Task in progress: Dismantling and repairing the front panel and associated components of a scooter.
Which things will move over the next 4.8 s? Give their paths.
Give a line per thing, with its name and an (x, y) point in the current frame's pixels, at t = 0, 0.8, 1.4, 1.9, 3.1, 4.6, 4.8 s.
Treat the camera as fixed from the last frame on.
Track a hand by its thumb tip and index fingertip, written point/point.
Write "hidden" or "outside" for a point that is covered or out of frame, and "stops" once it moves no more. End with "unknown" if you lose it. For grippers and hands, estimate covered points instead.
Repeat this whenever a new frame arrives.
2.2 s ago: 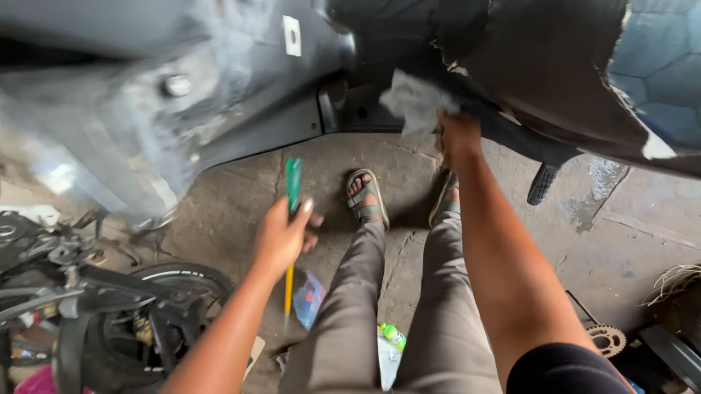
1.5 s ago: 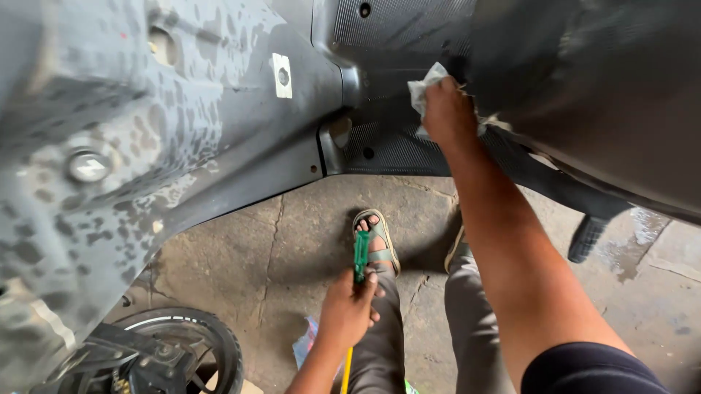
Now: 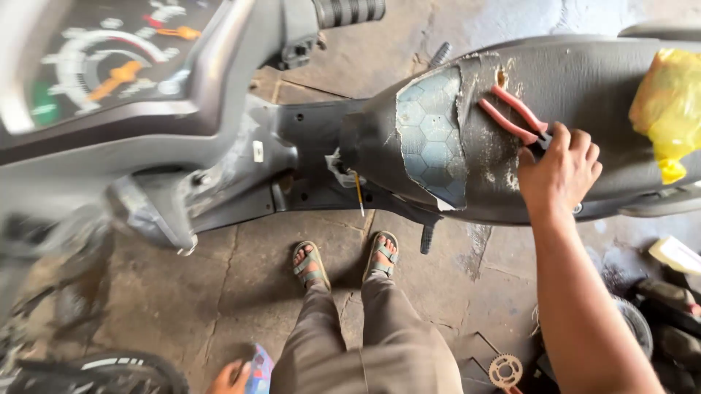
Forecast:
red-handled pliers: (526, 128) (504, 174) (241, 290) (216, 309) (228, 297) (231, 275) (235, 291)
thin twisted metal wire: (188, 247) (188, 247) (188, 247) (188, 247) (188, 247) (194, 250) (172, 280)
left hand: (249, 362)/(242, 357) (277, 325)/(268, 309) (267, 277)/(264, 284) (192, 277)/(190, 261) (204, 203)/(121, 190) (200, 207)/(171, 193) (200, 211)/(167, 194)
right hand: (525, 154)/(555, 127) (509, 195)/(516, 205) (241, 329)/(245, 288) (201, 348)/(196, 326) (224, 340)/(223, 322) (230, 312)/(232, 293) (235, 317)/(255, 304)

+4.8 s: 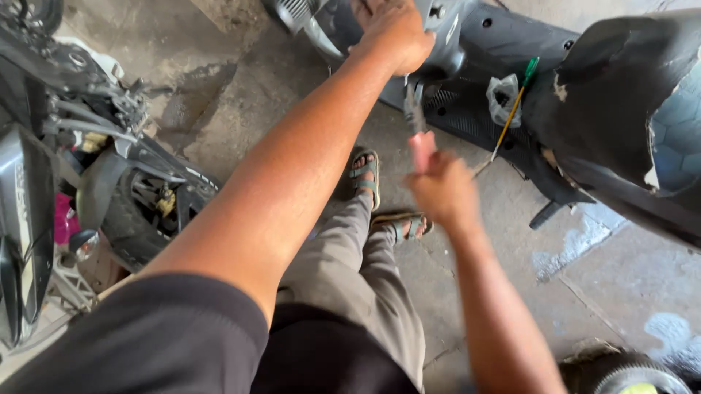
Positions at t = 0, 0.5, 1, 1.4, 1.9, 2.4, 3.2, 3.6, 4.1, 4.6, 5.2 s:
red-handled pliers: (419, 137) (389, 178) (390, 134) (394, 132) (430, 115) (401, 160) (403, 127) (403, 128) (429, 119) (416, 173) (406, 138)
left hand: (432, 34)/(401, 2) (429, 35)/outside (426, 38)/outside (426, 38)/outside (428, 32)/outside (424, 35)/(392, 10) (426, 33)/(400, 15) (427, 34)/(392, 8) (430, 33)/(392, 3) (429, 35)/(397, 13) (429, 34)/(401, 27)
right hand: (408, 162)/(426, 162) (385, 191)/(374, 175) (371, 164)/(373, 154) (373, 160)/(380, 142) (425, 125)/(453, 122) (396, 182)/(383, 159) (389, 154)/(393, 129) (390, 156)/(397, 129) (427, 135)/(440, 127) (409, 184)/(400, 168) (409, 159)/(382, 146)

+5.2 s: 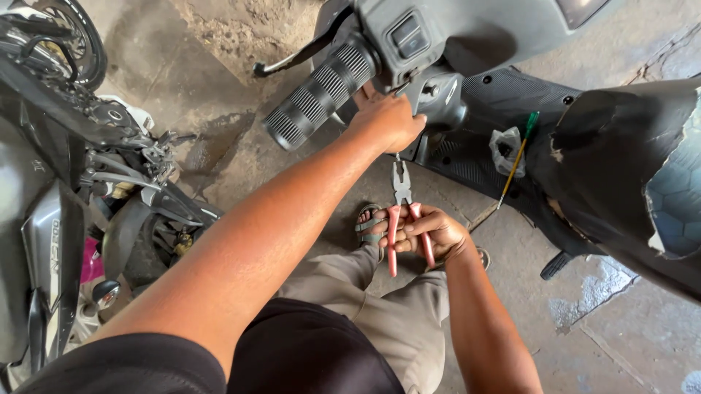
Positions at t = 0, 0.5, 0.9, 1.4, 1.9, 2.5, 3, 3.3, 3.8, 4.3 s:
red-handled pliers: (404, 208) (406, 201) (403, 199) (431, 179) (404, 228) (402, 208) (406, 205) (423, 188) (444, 177) (450, 172)
left hand: (422, 117)/(398, 108) (421, 117)/(387, 85) (421, 118)/(386, 79) (422, 121)/(395, 99) (421, 121)/(394, 103) (419, 120)/(382, 79) (419, 118)/(389, 87) (422, 120)/(391, 92) (424, 130)/(393, 109) (396, 165)/(352, 107)
right hand: (407, 228)/(382, 214) (408, 208)/(380, 208) (405, 206)/(386, 212) (435, 192)/(455, 190) (405, 237)/(387, 229) (407, 216)/(384, 209) (396, 213)/(382, 205) (428, 204)/(439, 195) (449, 193)/(457, 179) (459, 187)/(469, 177)

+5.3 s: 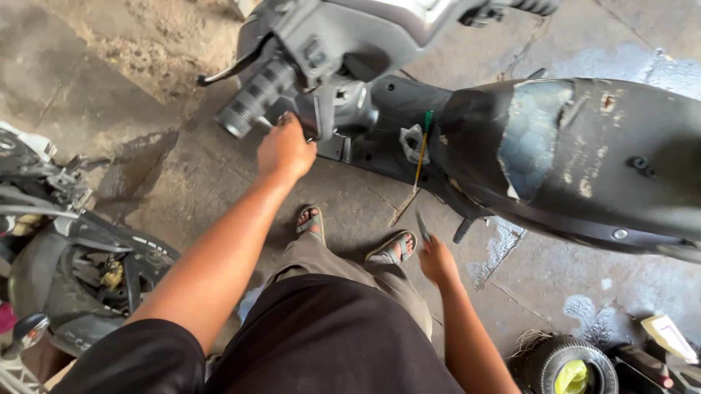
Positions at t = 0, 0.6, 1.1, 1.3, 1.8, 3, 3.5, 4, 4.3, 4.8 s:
red-handled pliers: (426, 238) (503, 304) (502, 244) (535, 262) (684, 333) hidden hidden outside outside outside
grey scooter handlebar with speedometer: (367, 27) outside (379, 42) (390, 33) hidden hidden hidden outside outside (370, 34)
left hand: (314, 141)/(288, 111) (296, 77)/(274, 101) (401, 197)/(394, 205) (422, 202)/(408, 203) (485, 199)/(462, 195) outside/(675, 228) outside outside/(672, 54) outside outside
right hand: (423, 249)/(427, 240) (496, 312)/(500, 306) (499, 259)/(501, 248) (537, 271)/(534, 263) (682, 344)/(680, 334) unknown

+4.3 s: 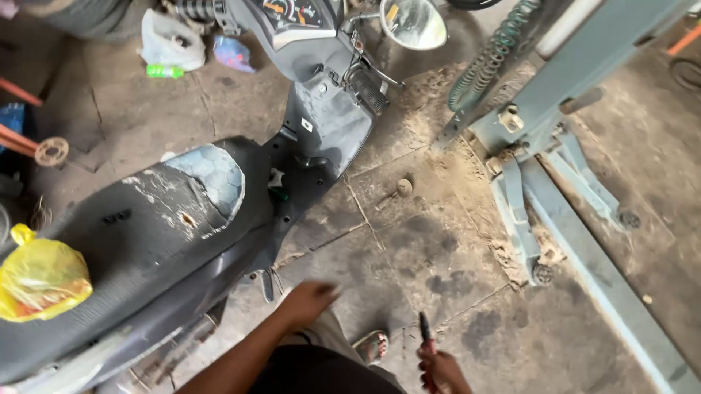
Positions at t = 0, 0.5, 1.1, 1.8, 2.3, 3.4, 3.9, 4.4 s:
red-handled pliers: (427, 344) (439, 246) (392, 161) (389, 130) (374, 137) (371, 124) stops
grey scooter handlebar with speedometer: (296, 27) (289, 13) (352, 43) stops
left hand: (336, 290)/(333, 290) (384, 89)/(374, 106) (378, 91)/(372, 91) (353, 102)/(349, 106) (361, 120)/(359, 120) (366, 118)/(366, 122) (361, 115)/(363, 116) (363, 116)/(365, 117)
right hand: (421, 350)/(421, 357) (432, 248)/(433, 263) (391, 167)/(389, 168) (391, 135)/(386, 139) (374, 140)/(370, 143) (375, 136)/(377, 115) (371, 132)/(375, 112) (371, 132)/(373, 113)

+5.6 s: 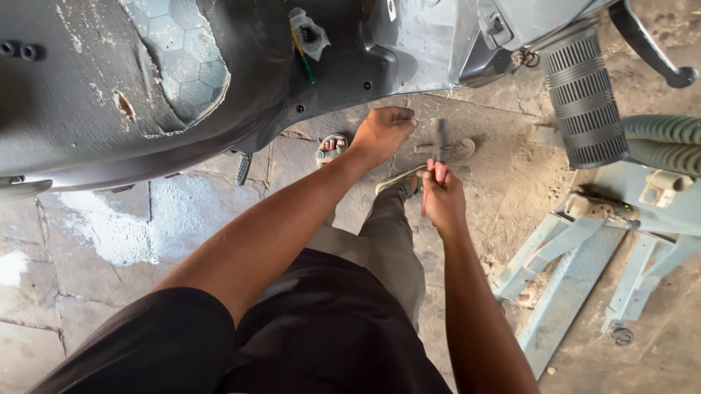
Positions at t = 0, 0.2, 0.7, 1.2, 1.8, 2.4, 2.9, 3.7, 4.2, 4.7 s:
red-handled pliers: (437, 161) (449, 145) (448, 129) (434, 138) (439, 159) (446, 151) (450, 143) (484, 133) (477, 128) (428, 131)
left hand: (415, 123)/(411, 115) (419, 125)/(416, 119) (399, 124)/(398, 123) (400, 121)/(399, 121) (437, 98)/(438, 98) (442, 95)/(447, 95) (443, 95)/(451, 94) (455, 87)/(456, 97) (459, 91)/(450, 103) (485, 79)/(479, 102)
right hand: (428, 171)/(425, 171) (436, 158)/(454, 141) (433, 150)/(469, 130) (431, 135)/(417, 150) (432, 169)/(425, 167) (432, 159)/(430, 156) (434, 153)/(431, 159) (477, 152)/(486, 162) (483, 157)/(487, 133) (421, 155)/(430, 143)

